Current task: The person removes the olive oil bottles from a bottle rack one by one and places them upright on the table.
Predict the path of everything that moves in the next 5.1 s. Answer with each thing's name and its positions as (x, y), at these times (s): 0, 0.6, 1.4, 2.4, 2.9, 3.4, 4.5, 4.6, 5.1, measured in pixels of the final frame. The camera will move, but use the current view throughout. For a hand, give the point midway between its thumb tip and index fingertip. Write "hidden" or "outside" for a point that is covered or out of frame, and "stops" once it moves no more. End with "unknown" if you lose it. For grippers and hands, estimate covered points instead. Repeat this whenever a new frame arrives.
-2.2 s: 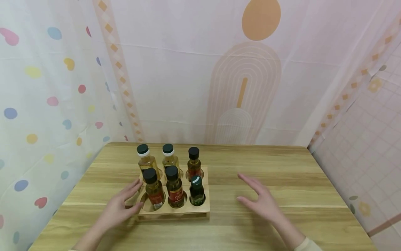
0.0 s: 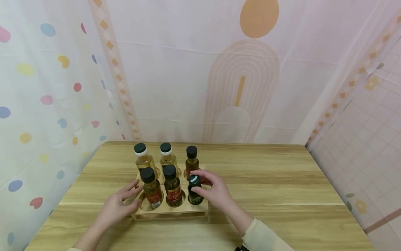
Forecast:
small dark green olive oil bottle: (195, 191) (196, 191) (207, 179) (262, 167) (272, 163) (280, 160) stops
right hand: (182, 179) (183, 179) (198, 166) (254, 153) (266, 149) (274, 146) (281, 151) (281, 153) (271, 161)

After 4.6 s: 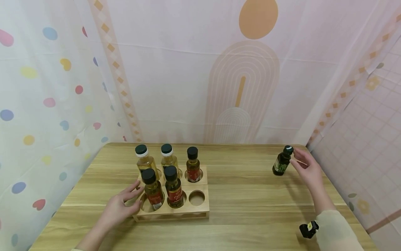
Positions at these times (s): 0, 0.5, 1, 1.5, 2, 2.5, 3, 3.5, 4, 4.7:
right hand: (282, 154) (271, 161) (252, 168) (234, 170) (210, 176) (188, 181) (172, 177) (163, 174) (160, 171) (164, 166)

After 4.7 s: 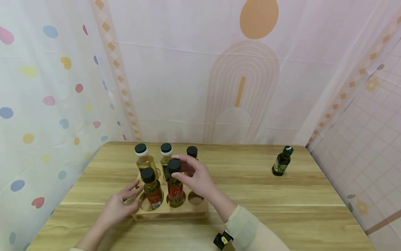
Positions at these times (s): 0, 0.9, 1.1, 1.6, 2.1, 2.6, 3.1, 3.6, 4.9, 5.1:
red-label olive oil bottle: (175, 184) (203, 177) (216, 176) (248, 178) (272, 179) (286, 177) (290, 173) (291, 172) (293, 169) (293, 169)
right hand: (163, 165) (195, 159) (209, 158) (243, 160) (268, 162) (282, 159) (288, 156) (287, 153) (298, 157) (298, 161)

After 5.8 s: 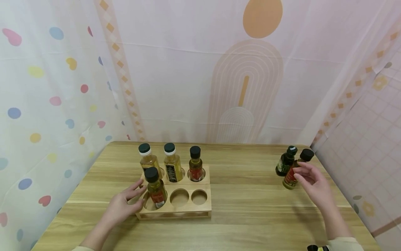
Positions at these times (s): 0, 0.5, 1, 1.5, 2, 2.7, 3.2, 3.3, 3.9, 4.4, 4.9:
red-label olive oil bottle with barcode: (157, 188) (157, 188) (157, 188) (157, 188) (157, 188) (157, 188) (157, 188) (157, 188) (156, 189) (156, 187) (165, 181)
right hand: (286, 169) (261, 170) (242, 172) (218, 176) (192, 180) (160, 181) (148, 174) (146, 173) (141, 173) (142, 171) (152, 163)

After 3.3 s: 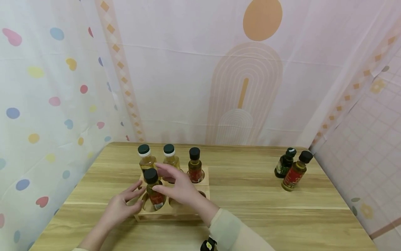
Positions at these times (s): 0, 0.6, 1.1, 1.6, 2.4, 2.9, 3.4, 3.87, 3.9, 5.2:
red-label olive oil bottle with barcode: (155, 190) (155, 191) (155, 188) (164, 183) (209, 177) (243, 177) (272, 181) (292, 182) (293, 182) (307, 186)
right hand: (145, 174) (140, 174) (141, 173) (151, 165) (201, 159) (235, 160) (268, 162) (290, 163) (292, 163) (307, 167)

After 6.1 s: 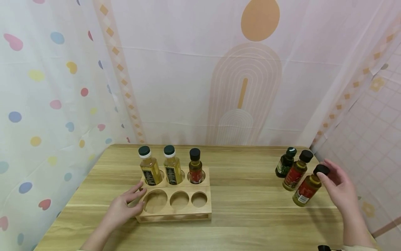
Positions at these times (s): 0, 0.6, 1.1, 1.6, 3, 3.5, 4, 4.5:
red-label olive oil bottle: (195, 167) (195, 167) (195, 167) (195, 167) (195, 167) (195, 167) (195, 167) (202, 159)
right hand: (309, 164) (298, 159) (270, 157) (238, 161) (187, 154) (185, 154) (185, 153) (193, 143)

